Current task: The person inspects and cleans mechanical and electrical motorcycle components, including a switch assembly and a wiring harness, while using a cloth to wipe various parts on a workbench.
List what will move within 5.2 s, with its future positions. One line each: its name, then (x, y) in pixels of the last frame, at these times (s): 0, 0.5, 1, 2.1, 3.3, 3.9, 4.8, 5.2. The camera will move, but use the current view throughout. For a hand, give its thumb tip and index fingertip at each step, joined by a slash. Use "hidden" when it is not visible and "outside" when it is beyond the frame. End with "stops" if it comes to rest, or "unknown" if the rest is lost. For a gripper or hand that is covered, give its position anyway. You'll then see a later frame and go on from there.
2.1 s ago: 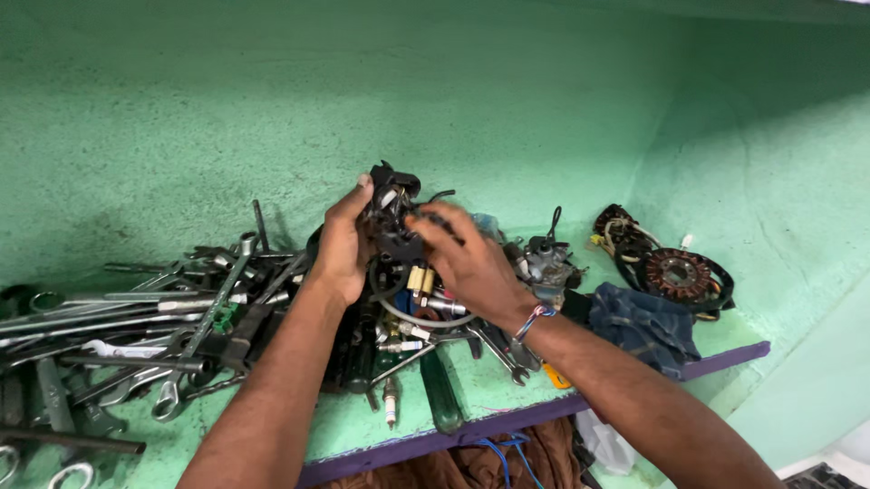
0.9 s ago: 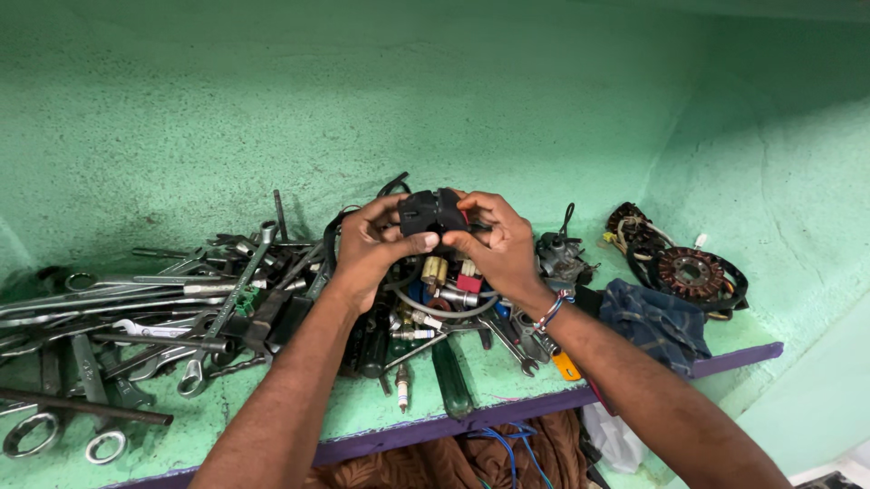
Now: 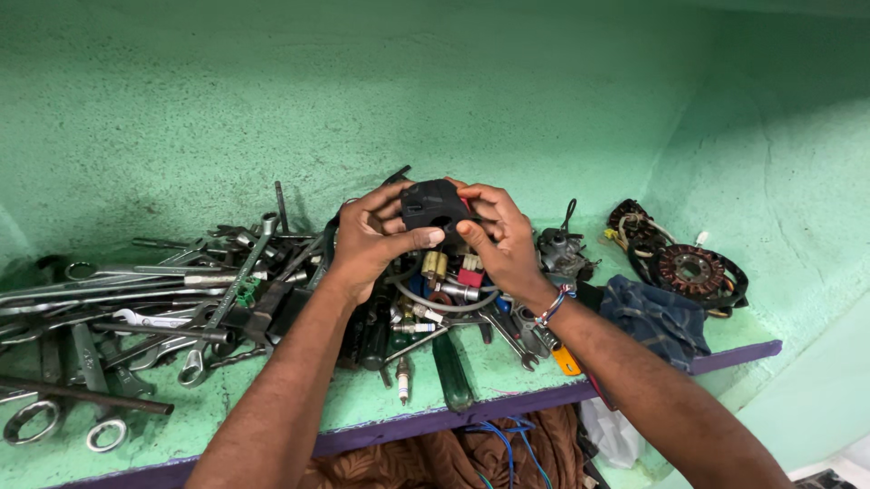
black handlebar switch assembly with wiring harness: (434, 209) (443, 202) (476, 205) (591, 163) (631, 130) (718, 138) (620, 102) (675, 126)
black ignition coil with yellow terminal: hidden hidden (372, 244) (390, 256) (404, 257) (360, 264) stops
left hand: (436, 236)/(421, 189) (448, 224)/(427, 174) (452, 235)/(444, 181) (403, 222)/(381, 213) (387, 246)/(377, 202) (342, 228)/(365, 208) (457, 238)/(448, 199) (451, 245)/(472, 242)
right hand: (460, 225)/(465, 192) (423, 270)/(467, 173) (444, 228)/(500, 164) (536, 159)/(628, 150) (557, 134)/(682, 112) (655, 141)/(764, 127) (589, 116)/(649, 76) (680, 143)/(666, 100)

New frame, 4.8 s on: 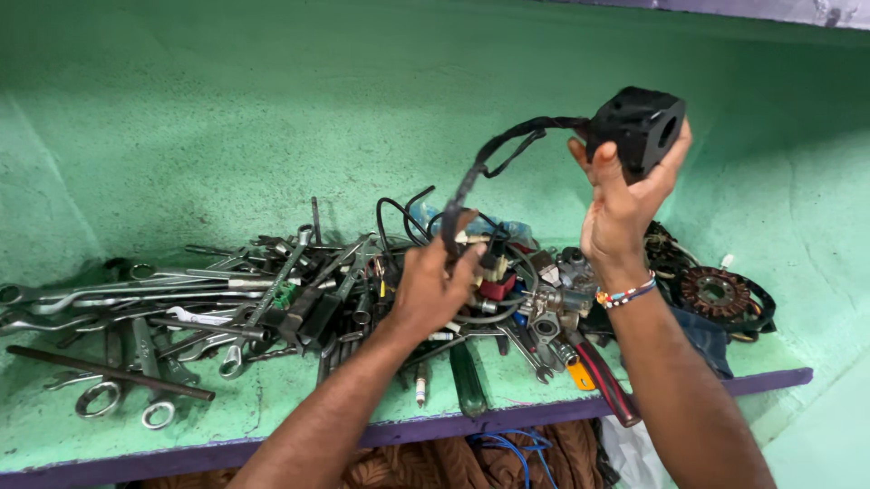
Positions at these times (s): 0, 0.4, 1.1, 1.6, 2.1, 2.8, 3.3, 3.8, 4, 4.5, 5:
black handlebar switch assembly with wiring harness: (636, 130) (689, 154) (527, 223) (500, 246) (502, 241) (497, 249) (525, 241) (505, 248) (479, 224) (456, 210) (455, 197)
left hand: (478, 252)/(471, 216) (471, 257)/(491, 256) (383, 195)/(353, 158) (382, 190)/(376, 180) (458, 179)/(461, 166) (483, 186)/(499, 187) (521, 289)/(525, 204) (510, 286)/(511, 215) (490, 259)/(485, 193) (471, 247)/(460, 177) (466, 238)/(449, 162)
right hand: (605, 143)/(666, 107) (696, 170)/(686, 130) (499, 265)/(537, 184) (491, 272)/(498, 220) (503, 260)/(524, 203) (506, 285)/(502, 236) (512, 268)/(563, 227) (510, 278)/(536, 239) (541, 269)/(590, 238) (596, 226)/(619, 221) (561, 269)/(587, 220)

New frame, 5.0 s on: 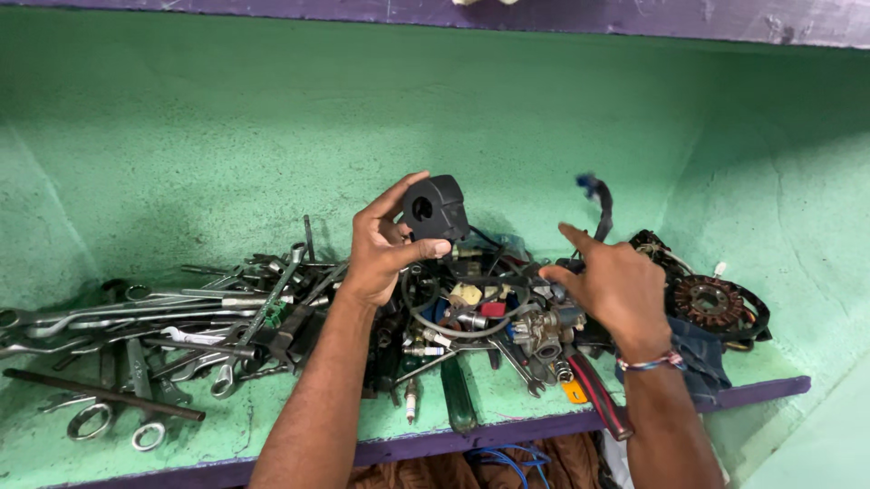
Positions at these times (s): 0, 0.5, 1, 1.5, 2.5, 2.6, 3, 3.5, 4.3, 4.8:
black handlebar switch assembly with wiring harness: (435, 211) (405, 192) (401, 192) (460, 223) (501, 279) (502, 277) (498, 261) (521, 235) (531, 216) (526, 229)
left hand: (446, 251)/(426, 177) (398, 231)/(385, 156) (391, 226)/(387, 158) (472, 255)/(450, 188) (491, 317)/(500, 233) (496, 318)/(493, 215) (505, 297)/(492, 202) (507, 267)/(462, 202) (496, 258)/(490, 234) (487, 249)/(482, 221)
right hand: (543, 276)/(566, 227) (498, 295)/(494, 243) (495, 279)/(503, 254) (507, 300)/(508, 278) (497, 234)/(501, 175) (483, 238)/(511, 171) (479, 271)/(495, 215) (500, 251)/(501, 205) (526, 206)/(540, 185) (525, 217)/(533, 198)

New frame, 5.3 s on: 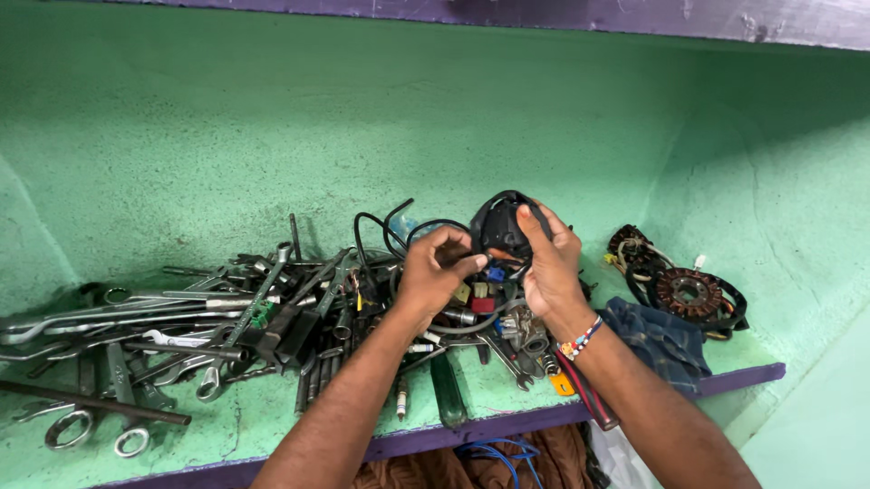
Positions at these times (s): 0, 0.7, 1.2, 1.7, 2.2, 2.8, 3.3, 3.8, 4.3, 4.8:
black handlebar switch assembly with wiring harness: (508, 227) (500, 235) (504, 236) (502, 241) (498, 251) (504, 246) (506, 247) (573, 247) (683, 241) (634, 222)
left hand: (483, 263)/(473, 250) (479, 265)/(465, 256) (483, 261)/(463, 248) (495, 289)/(468, 269) (488, 279)/(479, 257) (506, 264)/(491, 239) (502, 255)/(492, 233) (581, 256)/(564, 252) (653, 282)/(611, 252) (617, 269)/(594, 254)
right hand: (526, 209)/(517, 201) (517, 218)/(507, 205) (516, 225)/(517, 204) (506, 228)/(523, 207) (495, 242)/(514, 214) (502, 237)/(526, 209) (514, 264)/(520, 213) (578, 296)/(627, 235) (687, 266)/(719, 234) (624, 226)/(664, 209)

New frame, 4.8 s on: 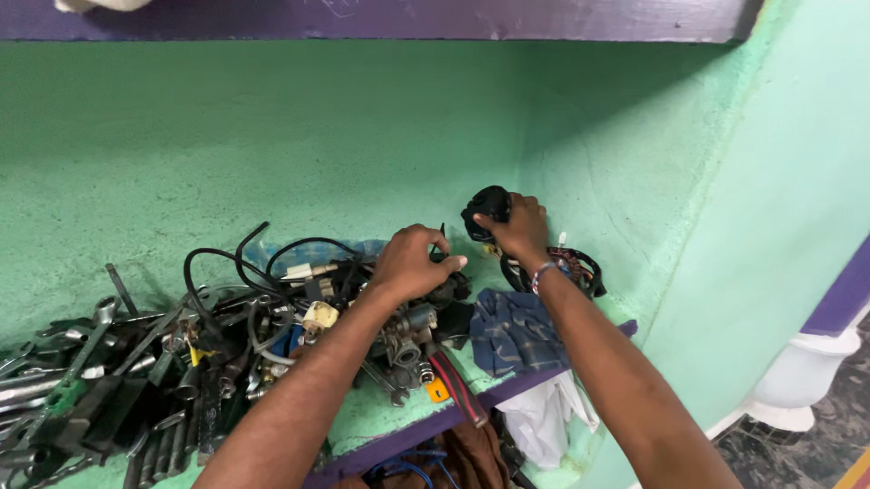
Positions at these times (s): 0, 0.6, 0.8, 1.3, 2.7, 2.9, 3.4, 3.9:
black handlebar switch assembly with wiring harness: (488, 213) (468, 240) stops
blue plaid cloth: (515, 331) (515, 331) (515, 331) (515, 331) (416, 351) (338, 391) (351, 385) (351, 385)
left hand: (462, 265)/(442, 254) (449, 280)/(438, 255) (444, 272)/(437, 252) (445, 252)/(441, 255) (208, 285)/(222, 290) (202, 286)/(219, 289) (228, 277)/(231, 274) (264, 276)/(247, 292)
right hand: (475, 219)/(508, 197) (463, 259)/(473, 226) (461, 261)/(474, 228) (483, 281)/(491, 262) (404, 359)/(424, 335) (323, 463)/(328, 397) (303, 340)/(312, 305) (318, 277)/(311, 264)

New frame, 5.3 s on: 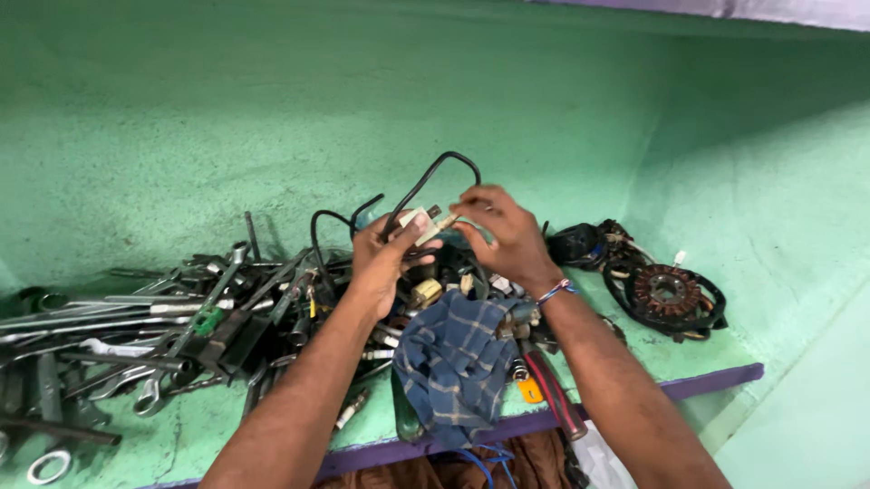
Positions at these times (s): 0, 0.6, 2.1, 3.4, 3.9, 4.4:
white ignition coil with black cable: (419, 225) (433, 233) (454, 219) (409, 214) (420, 225) (441, 251)
left hand: (421, 221)/(423, 217) (420, 224)/(421, 228) (443, 256)/(425, 242) (394, 220)/(366, 196) (409, 226)/(381, 218) (437, 258)/(405, 233)
right hand: (457, 227)/(455, 209) (440, 251)/(432, 223) (461, 211)/(451, 205) (470, 214)/(468, 215) (471, 209)/(469, 198) (458, 230)/(458, 218)

